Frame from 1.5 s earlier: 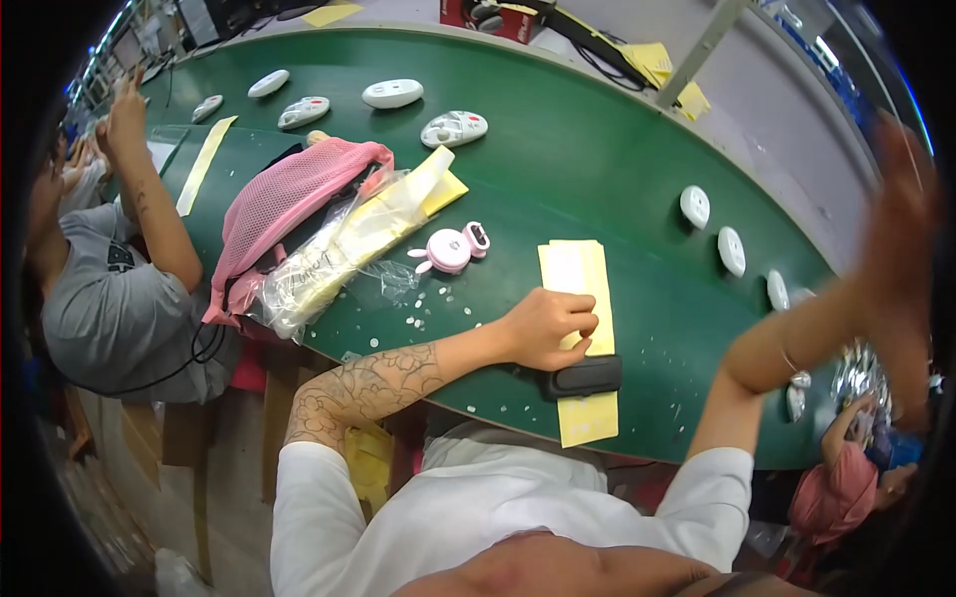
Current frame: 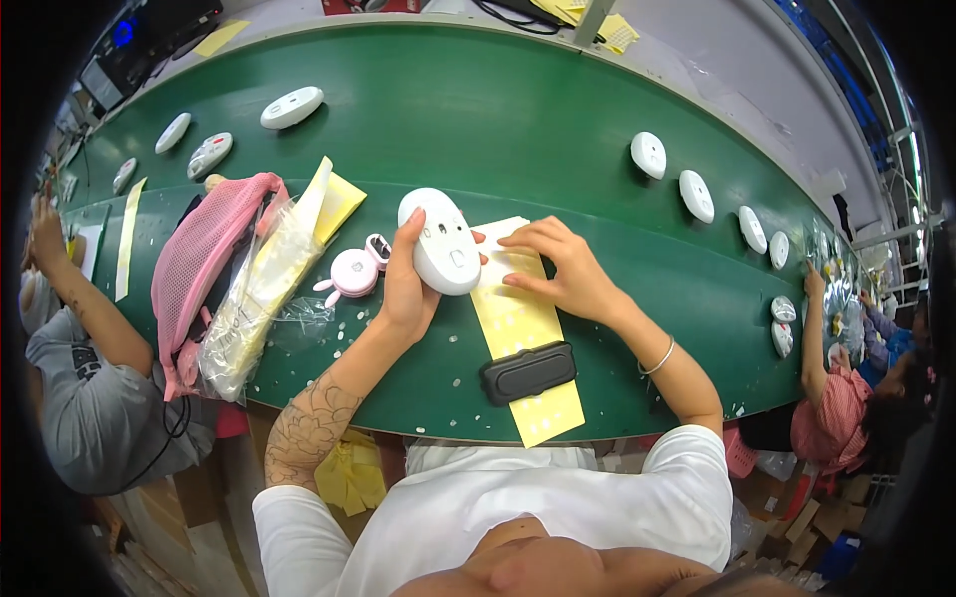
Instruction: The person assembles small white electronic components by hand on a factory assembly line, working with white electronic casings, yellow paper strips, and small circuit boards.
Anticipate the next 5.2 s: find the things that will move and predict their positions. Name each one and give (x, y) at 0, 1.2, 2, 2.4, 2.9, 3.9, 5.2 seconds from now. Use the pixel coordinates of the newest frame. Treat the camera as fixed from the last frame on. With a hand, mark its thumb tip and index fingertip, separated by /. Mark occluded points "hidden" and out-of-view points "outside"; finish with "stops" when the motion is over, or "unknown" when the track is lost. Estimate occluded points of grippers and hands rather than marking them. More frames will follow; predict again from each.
white computer mouse: (441, 240) (417, 275) (459, 232) (476, 223) (474, 223) (465, 221) (476, 334)
small white sticker label: hidden hidden hidden hidden (495, 256) (495, 283) (494, 277)
left hand: (415, 207)/(465, 216) (471, 201)/(500, 216) (441, 197)/(479, 200) (453, 200)/(488, 209) (457, 208)/(488, 214) (463, 210)/(493, 215) (450, 388)/(467, 345)
right hand: (508, 281)/(508, 243) (521, 258)/(519, 243) (509, 265)/(511, 247) (504, 261)/(504, 243) (503, 262)/(505, 251) (521, 286)/(519, 278) (517, 285)/(518, 275)

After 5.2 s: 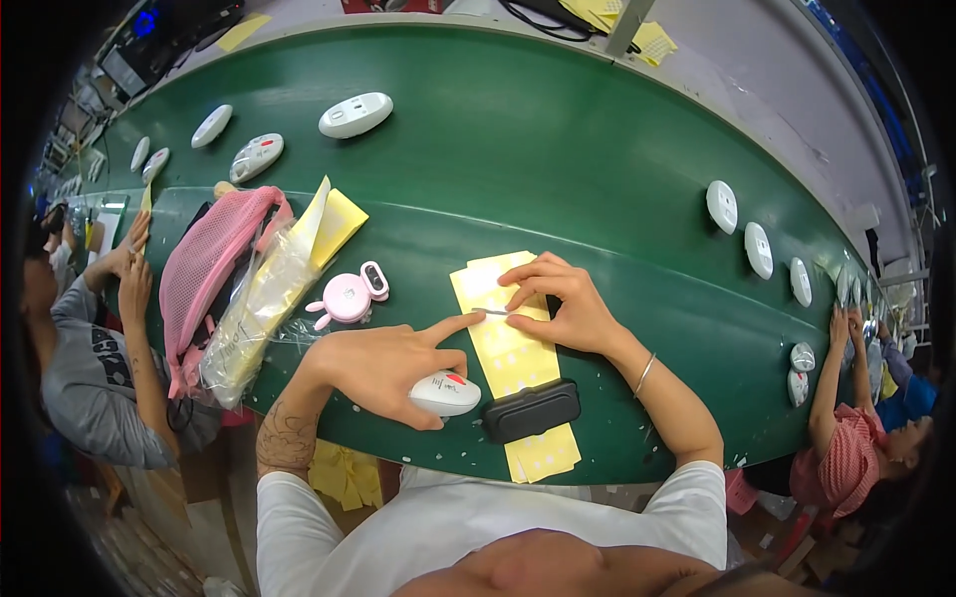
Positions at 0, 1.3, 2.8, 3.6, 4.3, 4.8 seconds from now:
white computer mouse: (444, 394) (443, 372) (464, 327) (503, 344) stops
small white sticker label: (491, 310) (484, 313) (575, 300) (515, 367) stops
left hand: (428, 426)/(452, 382) (434, 404)/(454, 357) (481, 359)/(497, 299) (473, 309)/(518, 285) stops
right hand: (516, 321)/(518, 310) (512, 320)/(509, 314) (583, 317)/(601, 307) (520, 369)/(548, 348) (514, 370)/(540, 353) (516, 370)/(540, 351)

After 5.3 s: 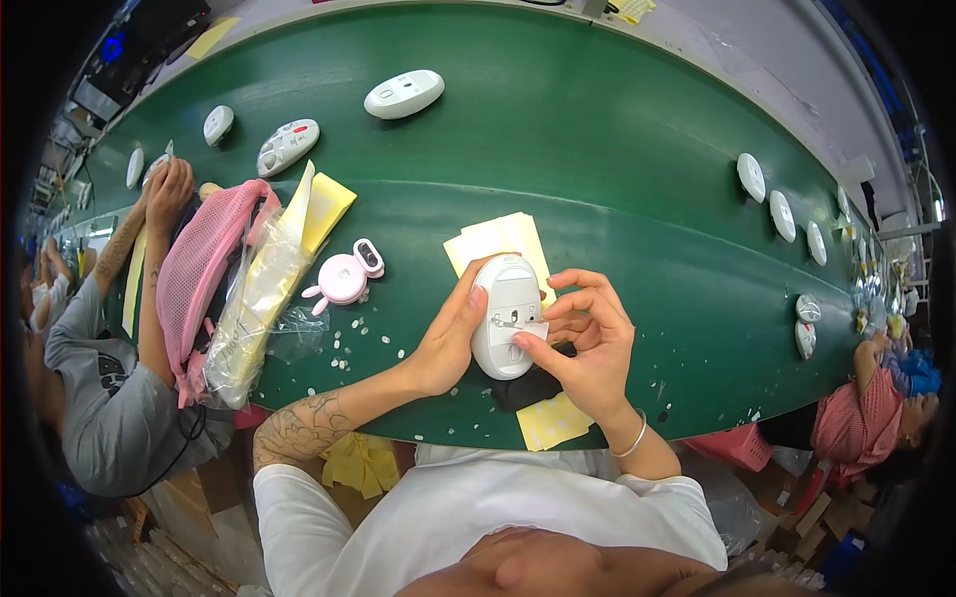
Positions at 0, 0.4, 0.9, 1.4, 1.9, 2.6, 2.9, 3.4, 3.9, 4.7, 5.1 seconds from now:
white computer mouse: (505, 317) (505, 317) (505, 318) (504, 319) (502, 320) (497, 324) (504, 330) (548, 287) (668, 156) (702, 170) (702, 170)
white computer mouse: (288, 146) (288, 146) (288, 146) (288, 146) (288, 146) (288, 146) (288, 146) (288, 146) (288, 146) (339, 144) (334, 148)
small white sticker label: (518, 331) (519, 331) (519, 331) (517, 328) (508, 323) (498, 326) (501, 329) (547, 283) hidden hidden hidden

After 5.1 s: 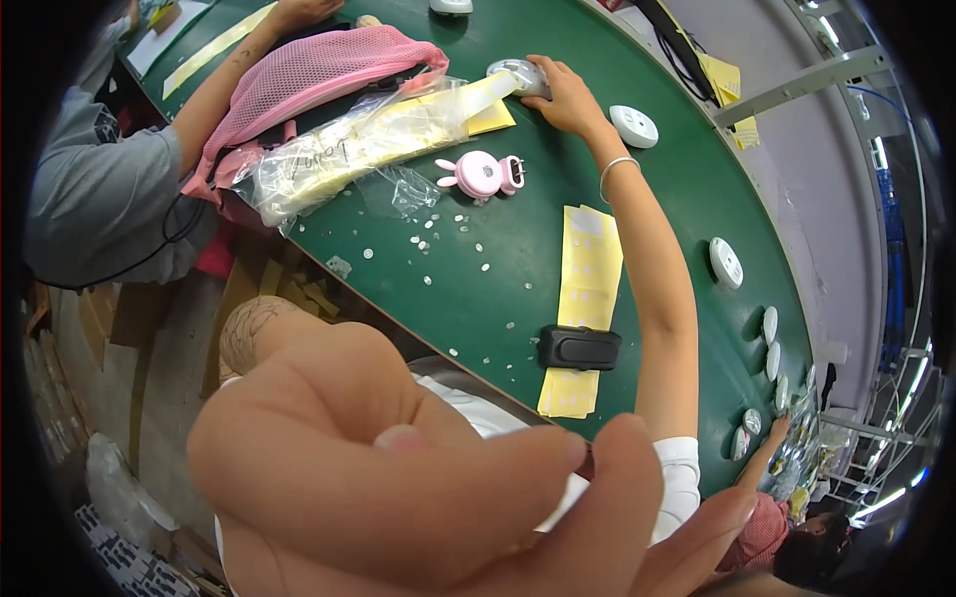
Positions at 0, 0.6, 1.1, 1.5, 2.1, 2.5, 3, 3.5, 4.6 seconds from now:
white computer mouse: (518, 79) (650, 217) (688, 302) (680, 312) (673, 330) (653, 307) (630, 195) (613, 180) (624, 188)
left hand: (573, 510)/(619, 532) (660, 576)/(661, 538) outside/(642, 568) outside (566, 321)/(580, 273) (612, 339)/(653, 289) (597, 175)/(601, 189) (582, 165)/(589, 178) (591, 178)/(602, 187)
right hand: (526, 97)/(533, 59) (658, 232)/(641, 199) (695, 317)/(676, 283) (685, 322)/(666, 290) (674, 332)/(658, 294) (619, 317)/(631, 290) (608, 242)/(617, 227) (596, 235)/(607, 219) (606, 229)/(613, 219)

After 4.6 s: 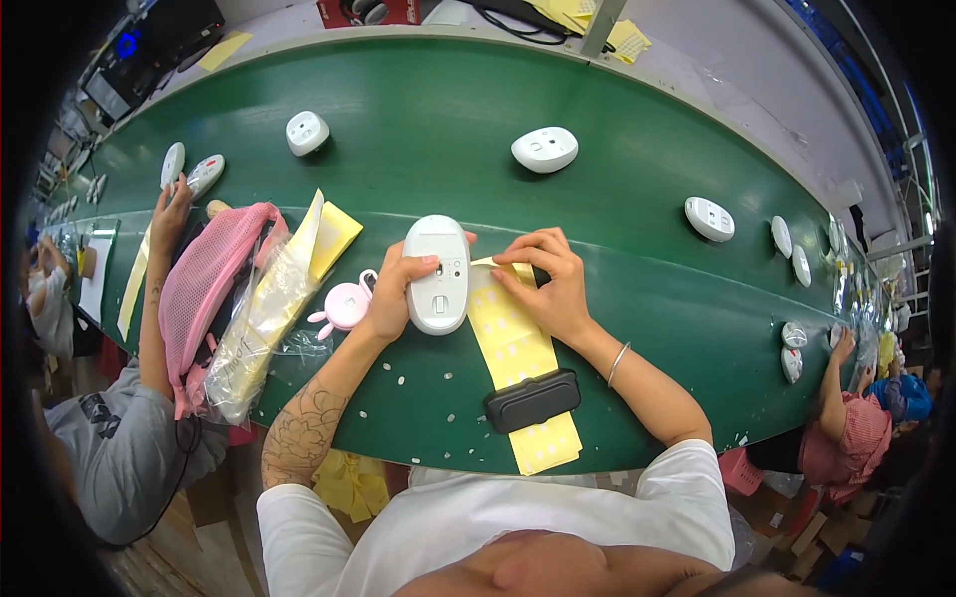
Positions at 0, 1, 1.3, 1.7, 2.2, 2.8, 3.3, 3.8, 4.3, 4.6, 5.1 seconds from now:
white computer mouse: (436, 275) (455, 301) (451, 293) (444, 281) (444, 280) (445, 276) (434, 272) (428, 272) (431, 275) (433, 278) (449, 278)
left hand: (432, 255)/(466, 239) (462, 294)/(476, 270) (453, 281)/(468, 268) (442, 261)/(459, 260) (447, 263)/(462, 258) (447, 263)/(470, 249) (434, 258)/(462, 242) (421, 253)/(462, 238) (419, 258)/(465, 246) (428, 261)/(471, 246) (450, 267)/(480, 248)
right hand: (501, 273)/(502, 258) (497, 276)/(497, 263) (498, 276)/(497, 264) (498, 276)/(498, 267) (499, 283)/(498, 274) (499, 299)/(497, 293) (499, 305)/(501, 300) (501, 304)/(504, 301) (504, 304)/(509, 301) (501, 307)/(509, 303) (502, 294)/(502, 281)

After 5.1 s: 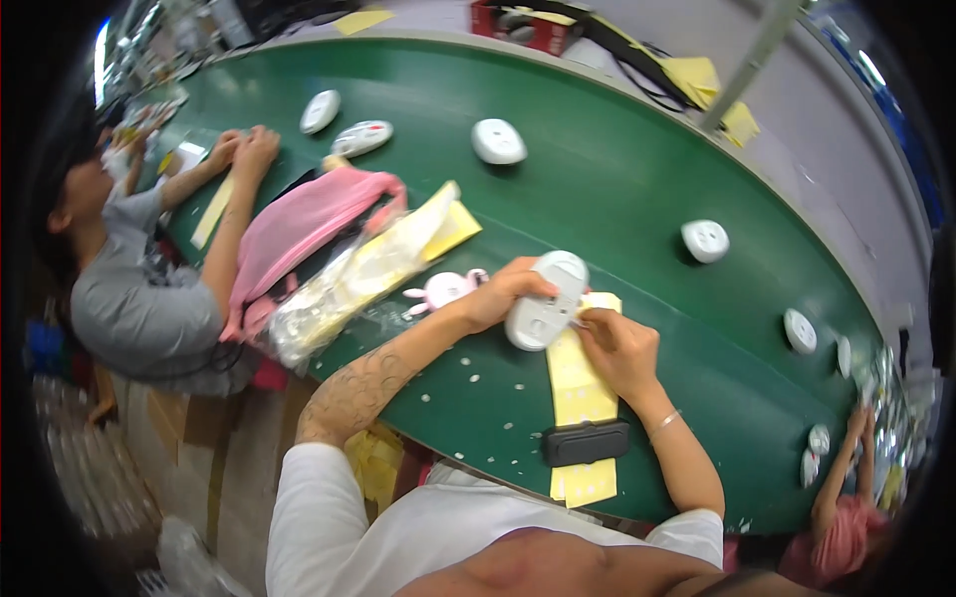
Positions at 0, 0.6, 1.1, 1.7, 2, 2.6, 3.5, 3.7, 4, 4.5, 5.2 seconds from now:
white computer mouse: (547, 300) (536, 296) (545, 295) (543, 265) (544, 268) (548, 263) (591, 335) (593, 349) (589, 359) stops
small white sticker label: (577, 321) (563, 330) (628, 304) (666, 273) (658, 270) (651, 268) (629, 358) (608, 369) (596, 378) stops
left hand: (553, 290)/(581, 281) (541, 288)/(566, 282) (549, 282)/(574, 281) (534, 244)/(575, 240) (535, 246)/(575, 245) (531, 234)/(575, 239) (576, 298)/(615, 288) (579, 340)/(613, 302) (557, 384)/(608, 319) stops
right hand: (585, 330)/(589, 317) (582, 337)/(586, 333) (642, 302)/(642, 297) (669, 278)/(667, 278) (663, 277)/(664, 277) (662, 272)/(658, 268) (641, 361)/(655, 356) (621, 373)/(634, 362) (599, 380)/(612, 368) (594, 382)/(608, 371) (592, 380)/(605, 372)

